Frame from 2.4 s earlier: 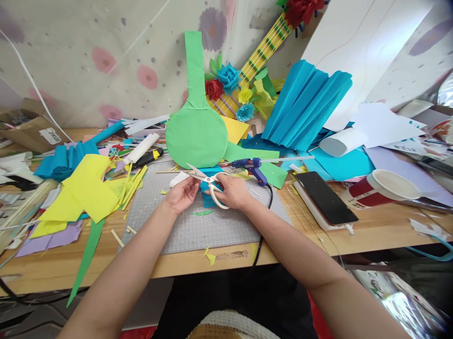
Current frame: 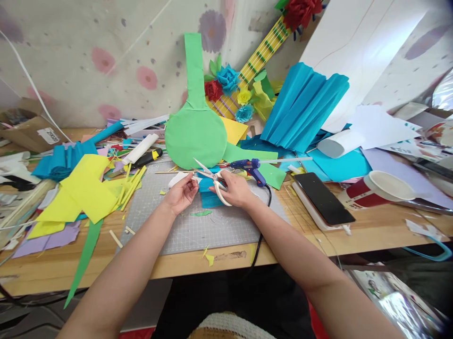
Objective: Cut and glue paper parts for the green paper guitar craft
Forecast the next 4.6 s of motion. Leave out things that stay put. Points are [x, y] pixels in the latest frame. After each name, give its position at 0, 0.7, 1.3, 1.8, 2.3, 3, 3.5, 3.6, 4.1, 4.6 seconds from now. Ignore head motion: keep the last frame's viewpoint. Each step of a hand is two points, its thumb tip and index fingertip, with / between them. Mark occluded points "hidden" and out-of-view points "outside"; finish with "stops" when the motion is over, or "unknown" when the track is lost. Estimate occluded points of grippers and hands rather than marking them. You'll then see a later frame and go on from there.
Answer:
white-handled scissors: [215, 179] [210, 182] [210, 182] [227, 173] [229, 175] [239, 183] [237, 184] [236, 183] [234, 182] [246, 186]
small white paper sheet: [176, 178] [176, 178] [176, 178] [176, 178] [176, 178] [176, 178] [176, 178] [176, 178] [190, 188] [164, 170]
long white paper stick: [193, 175] [191, 178] [189, 179] [177, 167] [166, 174] [156, 180] [140, 192] stops
left hand: [191, 175]/[193, 178] [191, 178]/[194, 175] [190, 177]/[194, 177] [186, 173]/[183, 170] unknown
right hand: [212, 187]/[219, 183] [208, 191]/[217, 187] [210, 188]/[220, 188] [228, 178]/[234, 178] [231, 182]/[235, 180] [239, 187]/[246, 184] [238, 189]/[245, 185] [237, 188]/[244, 184] [233, 183]/[241, 180] [219, 173]/[224, 176]

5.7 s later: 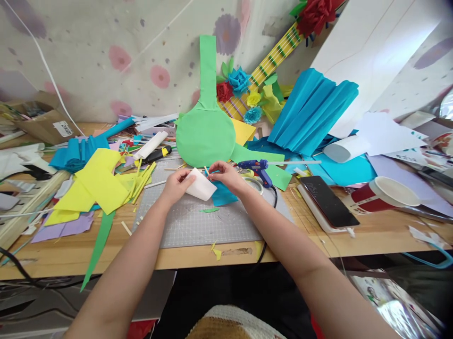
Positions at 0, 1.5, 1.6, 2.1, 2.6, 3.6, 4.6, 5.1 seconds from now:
small white paper sheet: [200, 186] [198, 193] [198, 193] [200, 191] [198, 176] [198, 176] [208, 182] [207, 182]
short white paper stick: [207, 171] [219, 170] [219, 170] [220, 171] [228, 163] [225, 166] [206, 177] [202, 178]
left hand: [195, 177]/[194, 178] [196, 172]/[194, 175] [186, 172]/[183, 176] [199, 193]/[195, 183] [196, 178]/[190, 169] [190, 170]/[192, 168] [208, 183]/[199, 163] [204, 180]/[202, 176]
right hand: [208, 176]/[211, 170] [219, 173]/[224, 168] [219, 174]/[222, 168] [220, 175]/[220, 171] [227, 165]/[228, 165] [223, 169]/[221, 165] [209, 176]/[211, 177] [206, 181]/[206, 177]

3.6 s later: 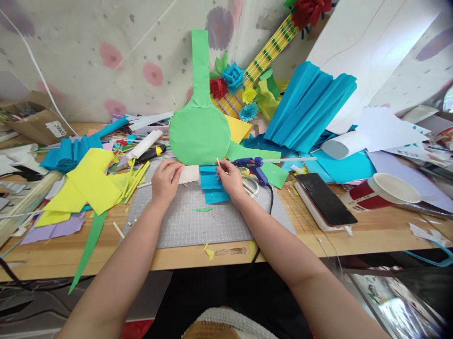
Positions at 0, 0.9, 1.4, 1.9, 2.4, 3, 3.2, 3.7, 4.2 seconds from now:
small white paper sheet: [188, 174] [197, 180] [196, 181] [197, 181] [196, 182] [198, 174] [197, 170] [190, 167] [191, 167]
short white paper stick: [219, 164] [198, 176] [195, 176] [195, 176] [195, 178] hidden hidden hidden hidden
left hand: [183, 168]/[185, 167] [200, 182]/[191, 161] [197, 179]/[195, 175] [198, 178]/[194, 177] [198, 179]/[191, 181] [193, 174]/[189, 169] [204, 182]/[203, 182] [192, 168]/[193, 172] [193, 169]/[194, 168]
right hand: [216, 167]/[215, 164] [201, 175]/[204, 175] [198, 180]/[198, 176] [198, 177]/[198, 179] [200, 178]/[199, 178] [207, 169]/[205, 169] [207, 167]/[205, 169] [201, 172]/[200, 170] [203, 173]/[214, 166]

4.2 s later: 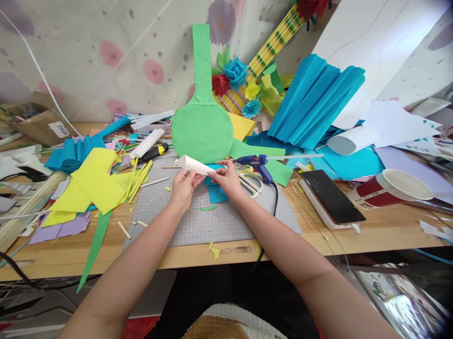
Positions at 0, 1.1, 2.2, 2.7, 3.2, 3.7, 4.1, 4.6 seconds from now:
small white paper sheet: [195, 166] [195, 166] [198, 164] stops
blue hot glue gun: [257, 163] [260, 155] [237, 170] [237, 170] [239, 167] [239, 167] [239, 170] [260, 158]
left hand: [197, 168]/[198, 167] [196, 167]/[195, 165] [206, 173]/[207, 172] [208, 174]/[209, 173] [211, 176]/[212, 177] [212, 177]/[213, 176] [210, 176]/[211, 174] [202, 170]/[203, 169]
right hand: [207, 172]/[218, 165] [252, 160]/[253, 162] [232, 178]/[238, 183] [232, 177]/[238, 180] [233, 173]/[234, 176] [233, 172]/[235, 175] [234, 176]/[238, 179] [253, 164]/[255, 173]

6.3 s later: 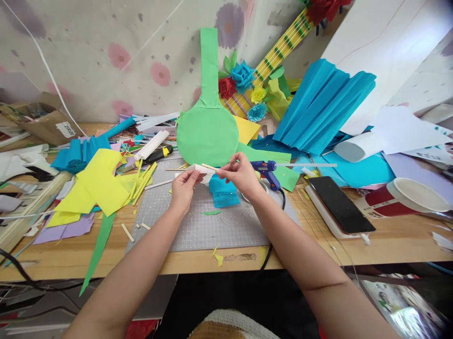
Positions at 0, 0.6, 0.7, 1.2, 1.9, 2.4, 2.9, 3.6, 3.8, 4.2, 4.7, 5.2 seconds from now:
small white paper sheet: [202, 170] [201, 176] [201, 178] [205, 183] [206, 181] [207, 181] [203, 176] [204, 173] [206, 174] stops
short white paper stick: [210, 168] [210, 179] [210, 182] [209, 192] [209, 191] [209, 190] hidden hidden hidden hidden hidden hidden
left hand: [200, 170]/[201, 171] [210, 185]/[208, 179] [212, 188]/[209, 185] [210, 183]/[207, 189] [210, 180]/[209, 189] [210, 180]/[209, 188] [206, 180]/[204, 177] [208, 182]/[207, 179] [209, 183]/[207, 181] [213, 188]/[208, 177] [211, 182]/[208, 178] [211, 181]/[209, 182]
right hand: [215, 171]/[231, 163] [217, 183]/[226, 169] [216, 185]/[225, 171] [218, 194]/[224, 178] [215, 193]/[224, 178] [215, 194]/[224, 178] [215, 186]/[224, 175] [209, 176]/[223, 169] stops

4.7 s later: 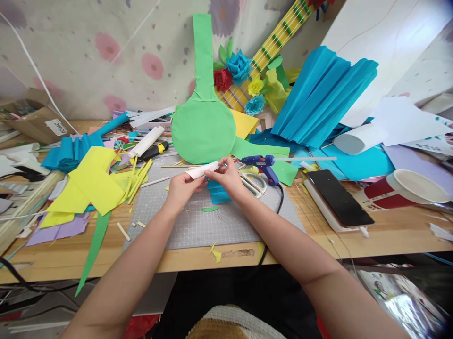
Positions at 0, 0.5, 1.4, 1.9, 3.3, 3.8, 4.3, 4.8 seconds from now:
white-handled scissors: [251, 182] [251, 182] [251, 182] [251, 182] [251, 182] [251, 182] [240, 179] [246, 170]
small white paper sheet: [202, 170] [203, 173] [200, 173] [204, 172] [201, 166] [187, 165] [181, 163] [185, 164]
left hand: [207, 178]/[204, 174] [207, 177]/[206, 178] [201, 179]/[201, 180] [203, 180]/[204, 180] [198, 168]/[197, 165] [182, 164]/[179, 166] [174, 162]/[172, 164] [182, 166]/[180, 165]
right hand: [205, 172]/[219, 165] [208, 170]/[220, 165] [210, 171]/[212, 171] [202, 177]/[214, 164] [210, 167]/[221, 160] [231, 173]/[233, 171] [242, 185]/[247, 180] [241, 181]/[249, 176]

